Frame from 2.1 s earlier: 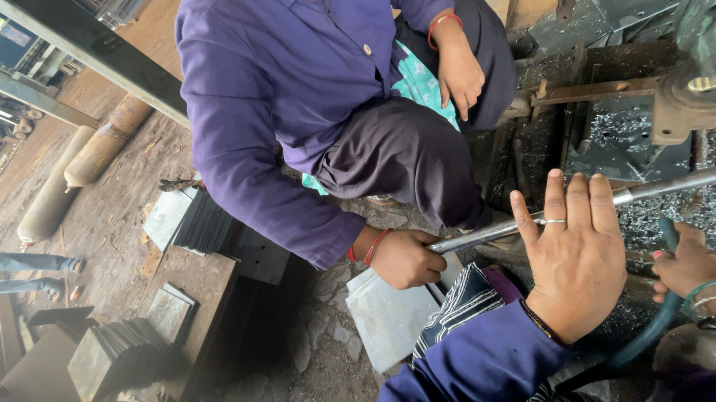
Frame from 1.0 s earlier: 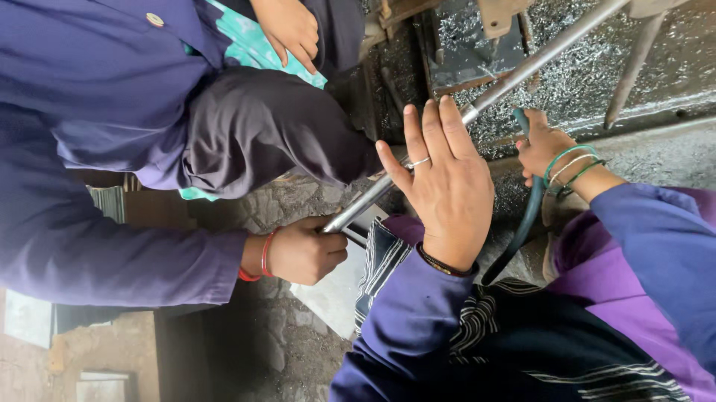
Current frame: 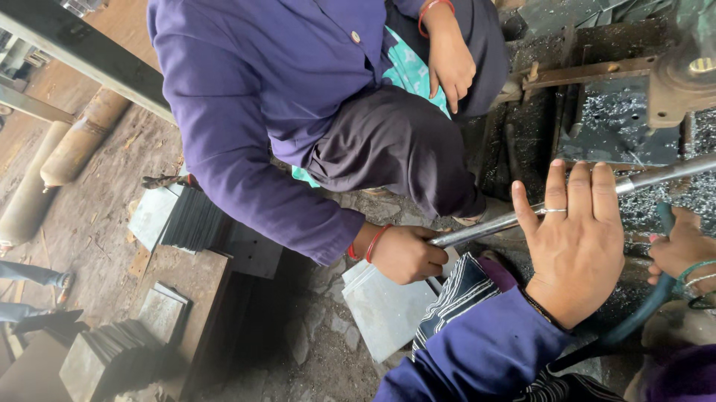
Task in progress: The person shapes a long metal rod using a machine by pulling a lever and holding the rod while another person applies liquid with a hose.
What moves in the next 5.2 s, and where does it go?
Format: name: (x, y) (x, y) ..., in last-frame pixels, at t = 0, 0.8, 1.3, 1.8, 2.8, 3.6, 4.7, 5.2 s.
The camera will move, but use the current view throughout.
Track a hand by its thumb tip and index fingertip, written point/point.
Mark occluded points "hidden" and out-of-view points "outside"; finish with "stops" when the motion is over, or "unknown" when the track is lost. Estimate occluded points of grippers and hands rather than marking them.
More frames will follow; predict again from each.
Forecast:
teal rubber hose: (654, 301) (654, 300) (657, 300) (656, 302) (669, 291) (654, 292) hidden hidden
left hand: (602, 208)/(592, 170) (601, 213)/(592, 169) (601, 208)/(592, 168) (601, 211)/(593, 171) (544, 260)/(550, 248) (415, 250)/(416, 246) (433, 254)/(432, 257) (434, 260)/(439, 266)
right hand: (655, 240)/(678, 211) (655, 238)/(679, 210) (656, 238)/(679, 211) (656, 245)/(679, 212) (665, 239)/(672, 213) (660, 228)/(679, 195) unknown

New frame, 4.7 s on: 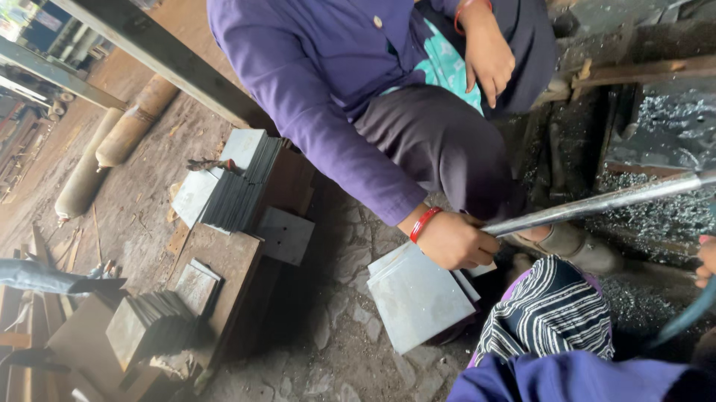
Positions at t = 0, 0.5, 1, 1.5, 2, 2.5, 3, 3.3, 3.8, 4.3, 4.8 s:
long steel lever rod: (696, 180) (696, 180) (696, 180) (696, 180) (661, 195) (652, 195) (658, 185) (680, 192) (679, 196) (687, 201) (691, 202)
teal rubber hose: hidden hidden hidden outside outside (706, 317) (706, 308) (694, 330) (700, 337) (680, 349) (693, 348)
left hand: (468, 253)/(467, 256) (470, 260)/(474, 265) (489, 263)/(501, 270) (650, 270)/(647, 244) (665, 224)/(631, 174) (650, 228)/(630, 178) (651, 220)/(636, 171) (661, 226)/(651, 176) (663, 223)/(654, 173) (659, 228)/(653, 181) (650, 216)/(660, 182)

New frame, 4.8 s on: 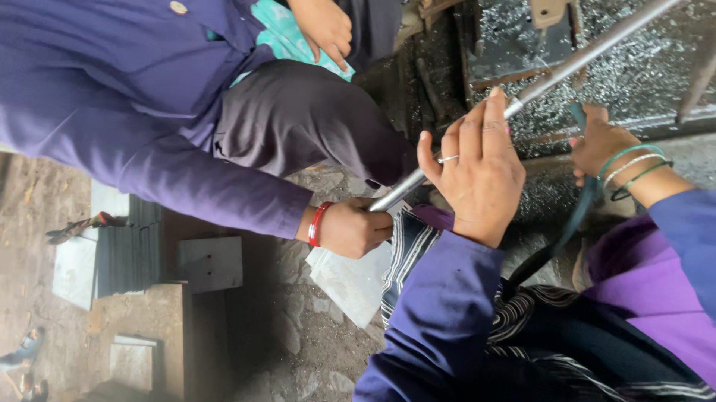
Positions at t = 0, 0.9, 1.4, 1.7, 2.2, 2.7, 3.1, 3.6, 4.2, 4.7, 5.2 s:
long steel lever rod: (512, 107) (508, 110) (508, 107) (507, 98) (512, 93) (504, 91) (507, 89) (507, 88) (496, 88) (497, 89) (506, 81)
left hand: (498, 124)/(492, 91) (498, 134)/(495, 91) (493, 136)/(494, 91) (484, 126)/(488, 83) (482, 123)/(489, 78) (493, 115)/(494, 72) (493, 112)/(496, 71) (495, 114)/(496, 70) (492, 116)/(492, 70) (486, 126)/(490, 77) (489, 123)/(491, 72)
right hand: (575, 144)/(588, 113) (578, 142)/(587, 108) (577, 142)/(587, 107) (571, 133)/(583, 103) (567, 133)/(581, 101) (570, 127)/(583, 98) (571, 127)/(584, 99) (574, 128)/(586, 99) (576, 132)/(584, 95) (573, 130)/(582, 91) (581, 134)/(592, 101)

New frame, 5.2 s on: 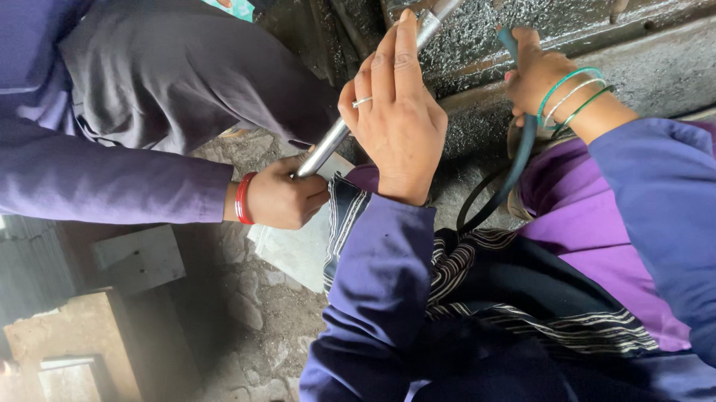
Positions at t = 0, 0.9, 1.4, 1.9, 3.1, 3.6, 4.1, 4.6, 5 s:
long steel lever rod: (428, 23) (411, 49) (415, 48) (413, 53) (391, 53) stops
teal rubber hose: (521, 159) (522, 155) (523, 154) (517, 157) (512, 170) (515, 164) (511, 167) (507, 169) (506, 173)
left hand: (409, 76)/(400, 14) (410, 65)/(398, 19) (413, 63)/(402, 10) (412, 63)/(399, 11) (294, 214)/(294, 205) (296, 206)/(298, 196) (294, 200)/(294, 195) (309, 200)/(306, 191) (293, 216)/(282, 206)
right hand: (511, 78)/(520, 40) (516, 83)/(519, 34) (510, 80)/(516, 39) (505, 77)/(515, 36) (516, 78)/(518, 29) (520, 76)/(522, 24) (516, 84)/(517, 27) (496, 93)/(496, 36) (499, 88)/(496, 37)

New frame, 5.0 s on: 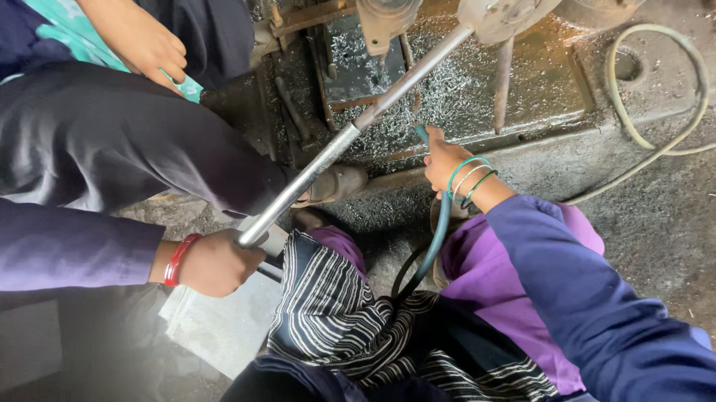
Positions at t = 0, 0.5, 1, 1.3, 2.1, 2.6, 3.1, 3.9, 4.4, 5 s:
long steel lever rod: (350, 132) (350, 132) (350, 132) (350, 132) (353, 132) (357, 134) (356, 132) (378, 116) stops
teal rubber hose: (440, 232) (443, 220) (439, 216) (437, 214) (446, 218) stops
left hand: (240, 272)/(230, 261) (275, 307)/(279, 297) (361, 325)/(374, 298) (428, 276)/(376, 184) (350, 148)/(324, 132) (345, 153)/(330, 135) (343, 152)/(333, 137) (358, 146)/(335, 114) (362, 146)/(337, 114) (365, 147)/(341, 116)
right hand: (431, 165)/(427, 128) (431, 155)/(431, 124) (433, 149)/(432, 122) (427, 156)/(427, 118) (440, 162)/(434, 126) (442, 158)/(437, 126) (442, 160)/(437, 126) (440, 159)/(435, 126) stops

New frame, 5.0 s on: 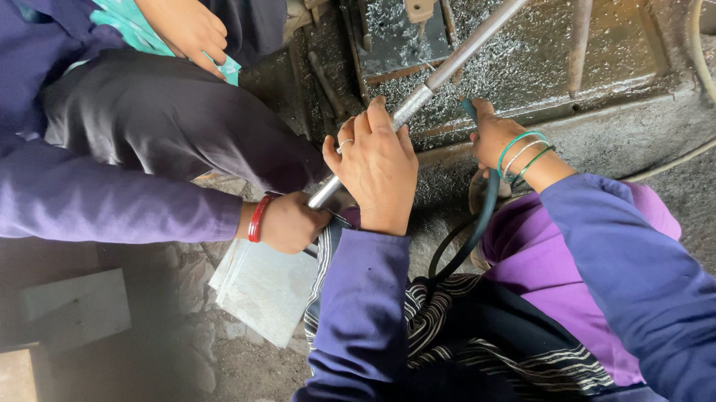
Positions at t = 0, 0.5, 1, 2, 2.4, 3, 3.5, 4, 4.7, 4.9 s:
long steel lever rod: (422, 95) (420, 97) (421, 102) (395, 138) (444, 95) (416, 47) outside hidden hidden hidden
teal rubber hose: (488, 208) (486, 206) (487, 210) (517, 153) (517, 159) (509, 165) (480, 205) (499, 175) (479, 167) (481, 171)
left hand: (402, 130)/(376, 97) (404, 128)/(381, 100) (410, 131)/(386, 116) (418, 131)/(294, 112) (435, 158)/(400, 155) (404, 126)/(386, 117) (465, 195)/(467, 181) (410, 159)/(411, 152) (408, 168)/(404, 158) (416, 168)/(380, 137)
right hand: (480, 140)/(477, 104) (477, 140)/(474, 106) (481, 146)/(475, 109) (495, 118)/(493, 91) (490, 115)/(485, 86) (481, 117)/(484, 92) (448, 162)/(448, 115) (482, 151)/(487, 98) (474, 140)/(492, 88) (476, 143)/(489, 91)

